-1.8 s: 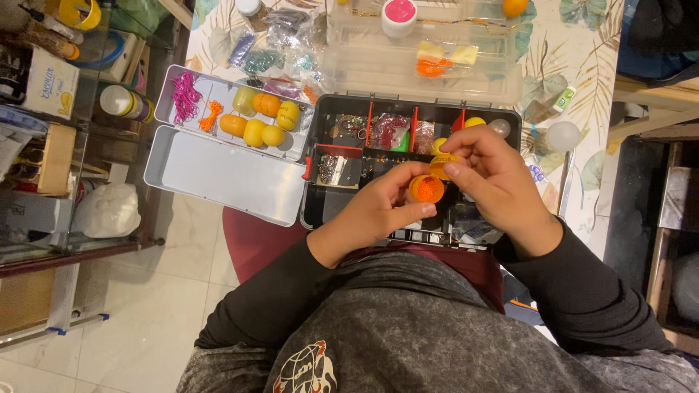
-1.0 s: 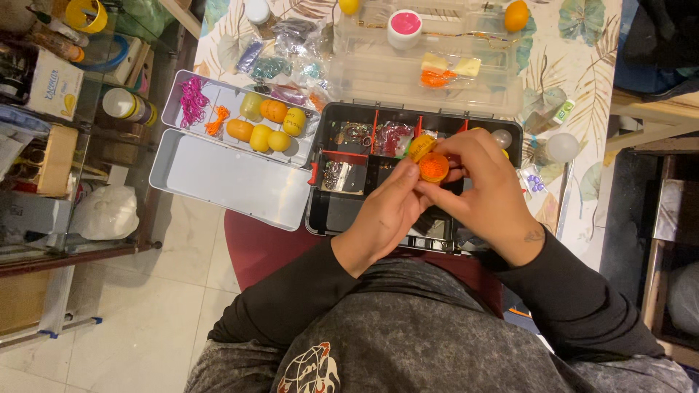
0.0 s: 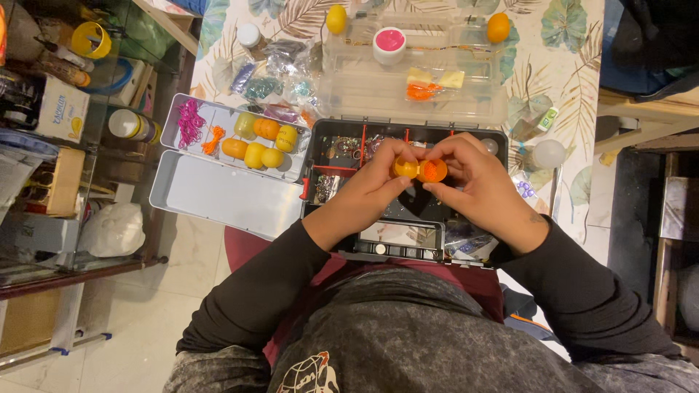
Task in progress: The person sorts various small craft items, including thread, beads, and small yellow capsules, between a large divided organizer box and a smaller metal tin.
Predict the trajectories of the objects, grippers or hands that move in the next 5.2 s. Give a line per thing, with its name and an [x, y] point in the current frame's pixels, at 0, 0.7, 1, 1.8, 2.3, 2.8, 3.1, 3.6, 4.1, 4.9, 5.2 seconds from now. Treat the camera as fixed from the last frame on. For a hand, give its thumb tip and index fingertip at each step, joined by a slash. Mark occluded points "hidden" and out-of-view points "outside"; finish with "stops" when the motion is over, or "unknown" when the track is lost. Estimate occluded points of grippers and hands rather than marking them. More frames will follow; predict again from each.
orange capsule with writing: [422, 170] [425, 156] [422, 156] [415, 151] [414, 151] [422, 147] [421, 147] [420, 151] [382, 155] [375, 148] [378, 137]
left hand: [407, 176]/[411, 160] [407, 143]/[428, 132] [402, 149]/[425, 138] [399, 152]/[420, 135] [407, 165]/[414, 141] [409, 149]/[413, 132] [410, 148]/[413, 135] [410, 163]/[412, 139] [374, 175]/[377, 143] [369, 156]/[368, 124] [379, 149]/[378, 117]
right hand: [429, 183]/[430, 156] [428, 171]/[431, 141] [428, 172]/[431, 138] [429, 161]/[431, 155] [431, 158]/[431, 154] [439, 157]/[450, 123] [436, 158]/[450, 122] [435, 165]/[441, 129] [394, 167]/[388, 139] [387, 169]/[379, 137] [386, 161]/[383, 124]

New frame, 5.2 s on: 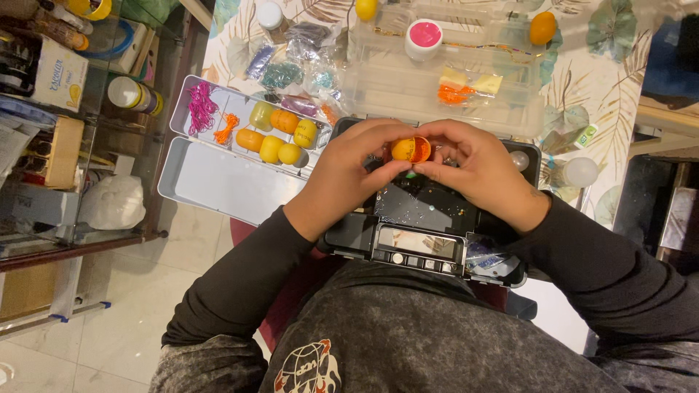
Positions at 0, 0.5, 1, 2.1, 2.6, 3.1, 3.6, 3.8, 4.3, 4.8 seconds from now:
orange capsule with writing: [411, 150] [415, 158] [410, 158] [296, 204] [305, 200] [300, 197] [292, 186] [293, 207] [298, 216] [301, 216]
small bag of orange beads: [466, 88] [466, 88] [466, 88] [466, 88] [464, 88] [472, 95] [377, 151] [312, 186] [305, 225] [296, 207]
left hand: [413, 164]/[417, 132] [417, 167]/[429, 140] [416, 172]/[425, 141] [289, 216]/[290, 195] [302, 211]/[303, 191] [298, 208]/[296, 187] [288, 200]/[280, 172] [286, 221]/[273, 195] [282, 231]/[281, 208] [296, 229]/[292, 201]
right hand: [414, 173]/[414, 133] [425, 160]/[410, 138] [412, 158]/[399, 156] [463, 138]/[459, 130] [477, 96]/[484, 66] [493, 93]/[497, 91] [395, 145]/[392, 134] [330, 176]/[325, 164] [295, 201]/[291, 198] [316, 238]/[311, 220]

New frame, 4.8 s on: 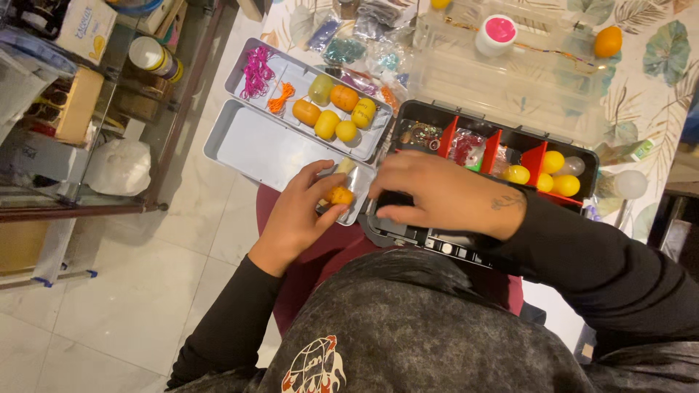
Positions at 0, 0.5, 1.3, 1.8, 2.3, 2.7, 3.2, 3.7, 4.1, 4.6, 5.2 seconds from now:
white jar with pink lid: [496, 35] [496, 35] [496, 35] [496, 35] [489, 33] [487, 33] [465, 109] [425, 144] [420, 152] [421, 155] [427, 156]
plain orange capsule: [607, 42] [607, 42] [607, 42] [605, 39] [585, 45] [558, 67] [512, 124] [450, 154] [459, 152] [470, 149] [486, 145]
left hand: [345, 206]/[344, 177] [352, 199]/[355, 170] [551, 170]/[564, 145] [519, 60]/[525, 25] [495, 52]/[494, 7] [489, 56]/[497, 6] [473, 137]/[481, 72] [442, 165]/[424, 115] [435, 169]/[420, 131] [434, 181]/[429, 134] [450, 180]/[430, 133]
right hand: [380, 214]/[375, 196] [567, 193]/[564, 182] [552, 188]/[572, 184] [604, 76]/[608, 47] [588, 58]/[596, 34] [553, 89]/[561, 43] [480, 135]/[497, 117] [414, 167]/[431, 127] [402, 179]/[420, 128] [442, 180]/[411, 146] [466, 164]/[438, 118]

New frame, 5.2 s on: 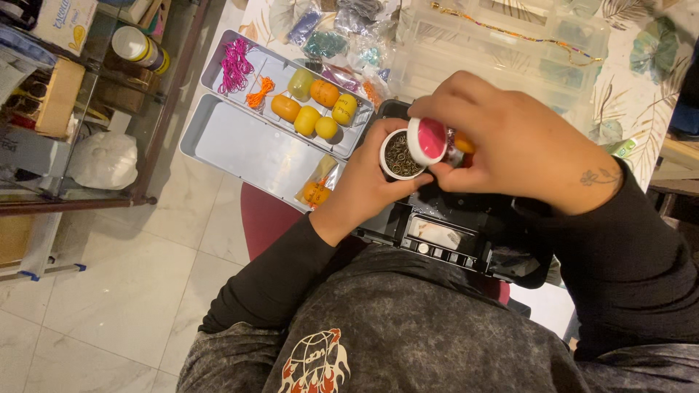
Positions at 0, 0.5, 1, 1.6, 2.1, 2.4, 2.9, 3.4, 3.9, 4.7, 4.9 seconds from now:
white jar with pink lid: [405, 154] [416, 163] [404, 153] [391, 151] [369, 147] [366, 142] [354, 156] [336, 141] [335, 142] [256, 61] [264, 64]
plain orange capsule: [464, 143] [453, 163] hidden hidden hidden hidden hidden hidden [358, 135] [292, 102] [302, 95]
left hand: [429, 179]/[410, 130] [432, 185]/[416, 131] [418, 171]/[406, 131] [404, 174]/[392, 129] [394, 167]/[370, 121] [375, 167]/[366, 113] [325, 133]/[373, 141] [307, 135]/[353, 108] [319, 158]/[327, 119] [240, 51]/[234, 48] [252, 48]/[242, 48]
right hand: [443, 163]/[414, 115] [438, 184]/[401, 134] [390, 181]/[422, 140] [386, 181]/[408, 138] [368, 179]/[368, 130] [370, 175]/[368, 119] [357, 185]/[351, 139] [333, 172]/[329, 131] [343, 172]/[329, 124] [310, 120]/[296, 80] [322, 92]/[300, 75]

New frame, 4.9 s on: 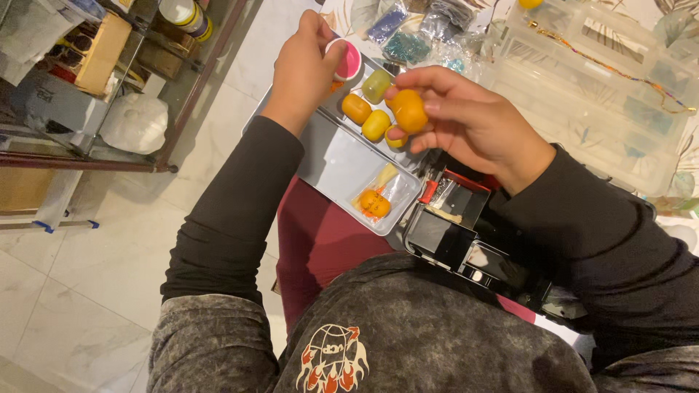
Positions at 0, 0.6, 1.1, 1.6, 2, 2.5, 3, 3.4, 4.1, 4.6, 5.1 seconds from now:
plain orange capsule: [408, 111] [436, 121] [427, 155] [444, 181] [424, 149] [406, 153] stops
yellow capsule: [530, 3] hidden hidden hidden hidden hidden outside [524, 14] [542, 227] [456, 263] [267, 140]
left hand: [336, 42]/[325, 41] [372, 84]/[386, 71] [429, 177]/[432, 129] [436, 198]/[425, 160] [399, 170]/[398, 145] [416, 176]/[416, 154] [410, 170]/[411, 156] [401, 173]/[402, 161] [427, 219]/[436, 209] [451, 278]/[452, 245] [276, 152]/[265, 128]
right hand: [424, 109]/[399, 85] [446, 111]/[435, 113] [478, 116]/[445, 141] [441, 199]/[436, 158] [424, 163]/[428, 134] [444, 137]/[447, 121] [522, 11]/outside [520, 34]/[528, 11] [526, 249]/[537, 206] [460, 283]/[448, 265] [472, 259]/[468, 235]

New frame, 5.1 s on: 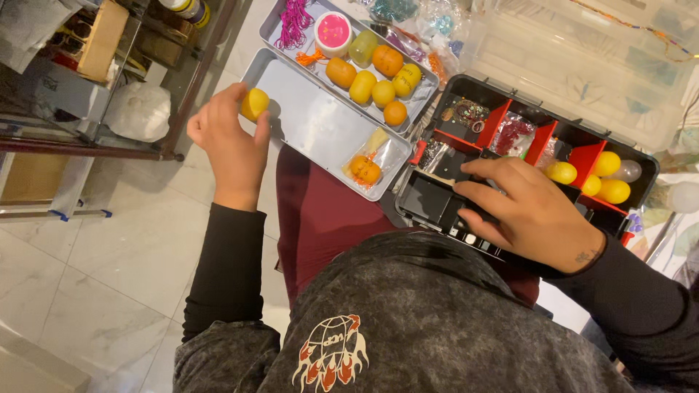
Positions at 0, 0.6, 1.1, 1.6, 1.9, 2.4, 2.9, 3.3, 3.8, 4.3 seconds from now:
small clear bag of silver beads: [435, 157] [435, 157] [435, 157] [435, 157] [442, 158] [456, 158] [501, 181] [503, 191] [501, 191] [509, 196]
left hand: [265, 117]/[252, 91] [391, 168]/[388, 151] [438, 162]/[430, 160] [448, 170]/[431, 171] [442, 150]/[441, 158] [453, 158]/[455, 161] [498, 175]/[499, 175] [512, 185]/[509, 187] [511, 174]/[515, 175] [520, 178]/[526, 172]
right hand: [461, 214]/[456, 189] [542, 184]/[539, 169] [554, 223]/[551, 211] [546, 232]/[546, 219] [545, 234]/[545, 222] [540, 234]/[539, 221] [538, 204]/[533, 184] [507, 208]/[508, 201] [507, 214]/[507, 210] [524, 214]/[515, 222]

